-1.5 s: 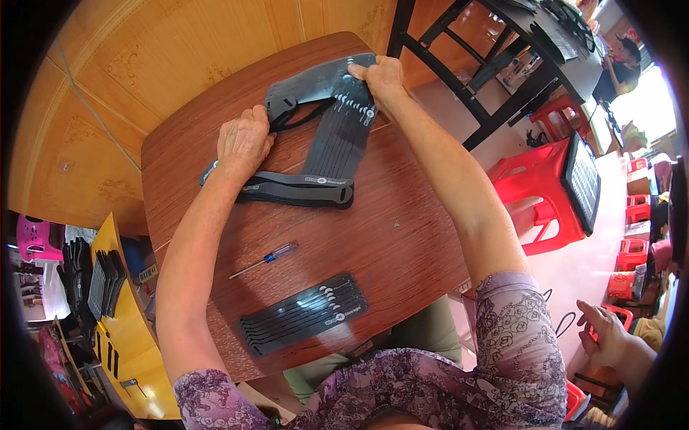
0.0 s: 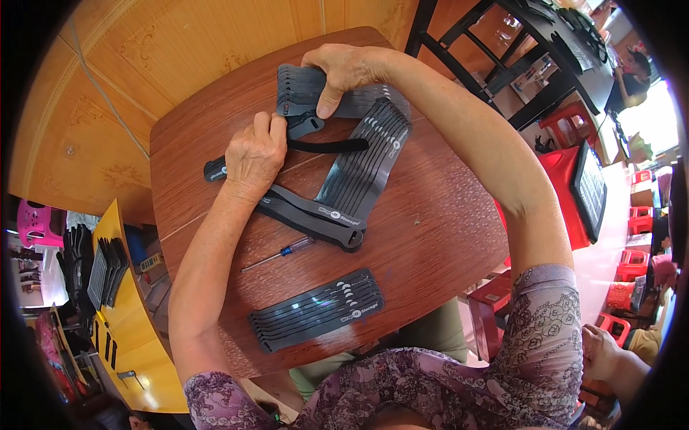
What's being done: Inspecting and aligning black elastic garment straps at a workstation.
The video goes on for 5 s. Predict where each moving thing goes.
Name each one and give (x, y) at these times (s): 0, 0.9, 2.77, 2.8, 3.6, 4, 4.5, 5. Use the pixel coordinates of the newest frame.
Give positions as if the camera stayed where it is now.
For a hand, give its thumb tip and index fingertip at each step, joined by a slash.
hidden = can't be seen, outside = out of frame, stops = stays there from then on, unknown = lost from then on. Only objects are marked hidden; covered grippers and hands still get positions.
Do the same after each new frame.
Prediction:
single black and grey strap: (318, 146) (321, 134) (336, 190) (337, 194) (349, 231) (319, 210) (307, 179) (375, 160)
stack of long grey straps: (307, 215) (307, 215) (314, 144) (315, 147) (342, 190) (290, 180) (275, 201) (275, 201)
stack of short dark straps: (264, 143) (260, 151) (179, 181) stops
grey and black strap sheet: (328, 97) (338, 102) (369, 106) stops
grey and black strap sheet: (364, 157) (364, 157) (363, 143) (365, 144) (388, 199) (437, 230) (439, 223) (533, 175)
left hand: (275, 127)/(276, 124) (279, 130)/(276, 122) (300, 172)/(306, 133) (300, 173)/(307, 134) (313, 186)/(328, 162) (280, 197)/(290, 160) (305, 165)/(298, 147) (383, 180)/(389, 136)
right hand: (326, 115)/(308, 81) (296, 83)/(296, 80) (348, 170)/(326, 145) (349, 167)/(328, 145) (396, 209)/(384, 197) (441, 227)/(429, 229) (402, 259)/(385, 246) (466, 163)/(469, 139)

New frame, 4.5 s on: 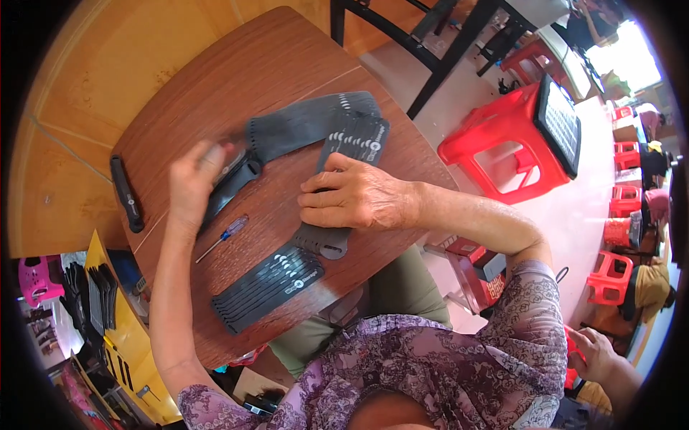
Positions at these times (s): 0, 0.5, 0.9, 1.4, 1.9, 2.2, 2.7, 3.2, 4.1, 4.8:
single black and grey strap: (231, 163) (290, 131) (339, 108) (297, 132) (184, 40) (293, 67) (245, 87) (278, 115) (277, 109) (308, 105)
grey and black strap sheet: (307, 120) (307, 120) (307, 120) (307, 120) (307, 120) (307, 120) (307, 120) (307, 120) (307, 120) (334, 157)
grey and black strap sheet: (342, 177) (358, 89) (421, 36) (422, 43) (348, 110) (343, 118) (330, 116) (325, 130) (322, 131) (336, 128)
left hand: (224, 151)/(220, 137) (300, 148)/(297, 104) (283, 110)/(284, 106) (286, 133)/(283, 109) (251, 48)/(244, 52) (262, 91)/(256, 89) (264, 119)/(258, 125) (261, 137)/(254, 145) (279, 146)/(263, 150) (276, 116)/(265, 114)
right hand: (334, 222)/(310, 211) (342, 108)/(328, 82) outside (409, 13)/(411, 6) (313, 116)/(299, 93) (324, 130)/(296, 106) (366, 101)/(363, 92) (355, 116)/(354, 107) (350, 114)/(346, 93) (367, 115)/(365, 102)

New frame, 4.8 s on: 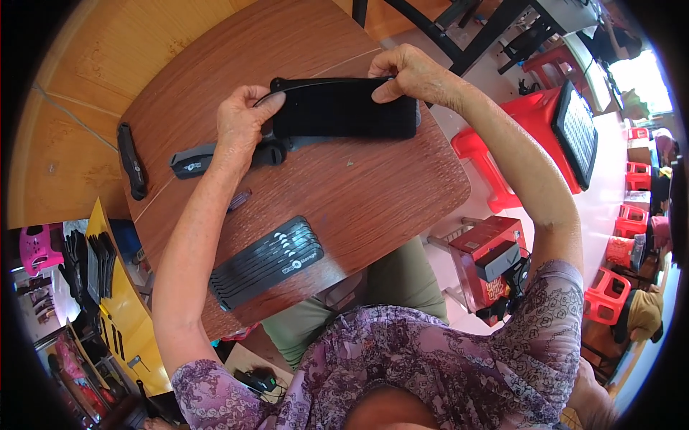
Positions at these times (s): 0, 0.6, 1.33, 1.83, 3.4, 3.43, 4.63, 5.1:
single black and grey strap: (318, 83) (261, 87) (186, 106) (178, 114) (140, 133) (135, 131) (209, 108) (218, 113)
stack of long grey straps: (213, 159) (213, 159) (213, 159) (213, 159) (213, 159) (213, 159) hidden (246, 84)
grey and black strap sheet: (339, 138) (429, 48) (341, 149) (319, 142) (205, 168) (202, 166) (242, 138) (237, 124)
grey and black strap sheet: (344, 109) (443, 42) (345, 114) (333, 123) (249, 131) (250, 128) (277, 114) (268, 129)
left hand: (283, 92)/(272, 90) (240, 103)/(248, 108) (189, 81)/(219, 71) (172, 97)/(190, 72) (127, 113)/(151, 99) (125, 112)/(151, 100) (211, 114)/(212, 84) (214, 109)/(211, 96)
right hand: (378, 97)/(377, 84) (483, 60)/(477, 54) (402, 121)/(409, 101) (382, 128)/(387, 111) (280, 122)/(284, 111) (281, 119)/(286, 109) (310, 109)/(321, 97) (317, 135)/(312, 124)

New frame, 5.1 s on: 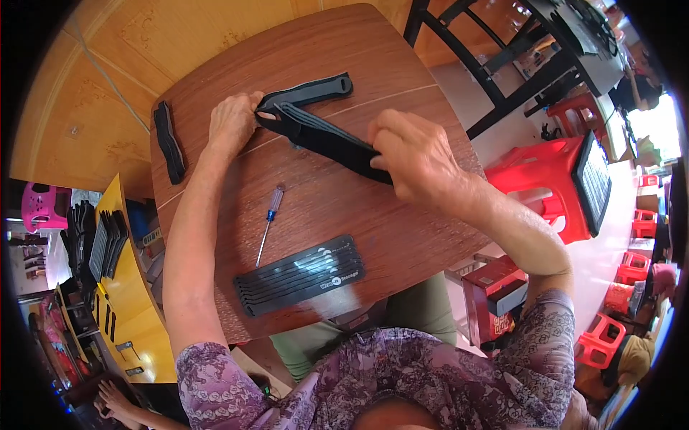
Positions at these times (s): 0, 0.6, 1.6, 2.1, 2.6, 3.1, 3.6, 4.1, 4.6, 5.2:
single black and grey strap: (269, 116) (207, 78) (233, 179) stops
grey and black strap sheet: (334, 138) (392, 138) (389, 197) (396, 162) (391, 147) (393, 140) (393, 140) (393, 140) (402, 187) (389, 187)
grey and black strap sheet: (336, 145) (395, 141) (395, 206) (402, 171) (396, 156) (398, 149) (398, 150) (397, 147) (413, 170) (392, 190)
left hand: (265, 111)/(263, 97) (234, 104)/(230, 106) (349, 187)/(343, 162) (339, 157)/(328, 136) (346, 160)/(330, 130) (349, 156)/(333, 128) (350, 157)/(338, 132) (335, 155)/(336, 129) (334, 166)/(329, 134) (329, 188)/(312, 144)
right hand: (381, 161)/(383, 150) (436, 155)/(446, 142) (431, 210)/(435, 189) (453, 177)/(461, 140) (445, 162)/(455, 123) (442, 161)/(455, 121) (445, 159)/(452, 123) (457, 151)/(456, 133) (486, 181)/(484, 178) (494, 165)/(483, 142)

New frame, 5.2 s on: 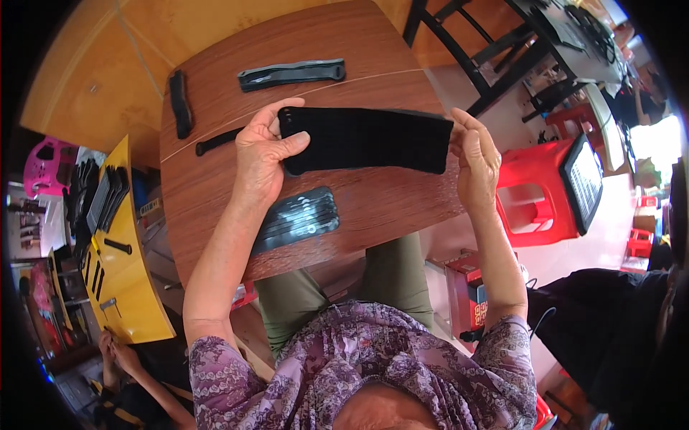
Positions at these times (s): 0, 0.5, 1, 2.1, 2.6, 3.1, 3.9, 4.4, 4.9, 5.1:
grey and black strap sheet: (364, 142) (316, 157) (283, 186) (316, 197) (298, 201) (389, 80) outside hidden hidden hidden
grey and black strap sheet: (364, 139) (310, 157) (276, 186) (297, 171) (290, 160) outside outside hidden hidden hidden
left hand: (312, 137)/(301, 101) (252, 160)/(248, 136) (194, 187)/(220, 177) (268, 218)/(251, 156) (267, 212)/(264, 182) (216, 23)/(258, 11) outside (316, 22)/(327, 27) (251, 107)/(263, 108) (266, 130)/(280, 128)
right hand: (463, 130)/(456, 113) (384, 148)/(385, 117) (346, 161)/(345, 131) (377, 141)/(375, 123) (404, 74)/(418, 56) outside (516, 65)/(486, 35) (473, 72)/(460, 64) (418, 106)/(409, 105) (410, 119)/(401, 119)

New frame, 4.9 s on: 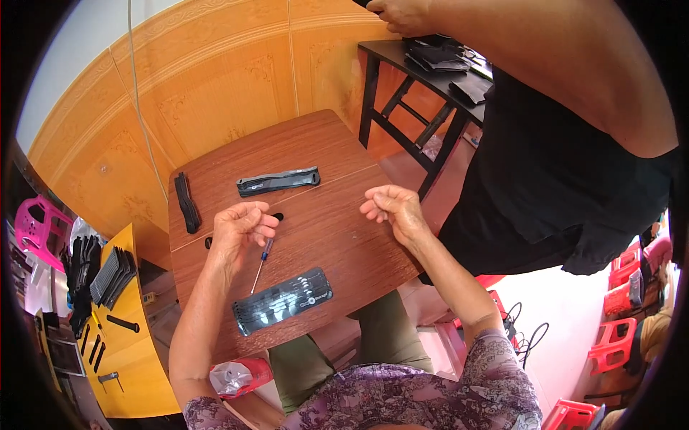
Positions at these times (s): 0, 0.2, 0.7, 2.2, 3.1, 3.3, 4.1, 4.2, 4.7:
left hand: (257, 207)/(265, 208) (272, 224)/(281, 222) (279, 244)/(290, 237) (297, 254)/(308, 248) (300, 255)/(310, 249) (300, 256)/(310, 250) (285, 264)/(296, 260) (275, 267)/(287, 262) (208, 280)/(217, 271)
right hand: (377, 194)/(370, 195) (373, 205)/(366, 207) (391, 173)/(381, 172) (372, 204)/(365, 203) unknown

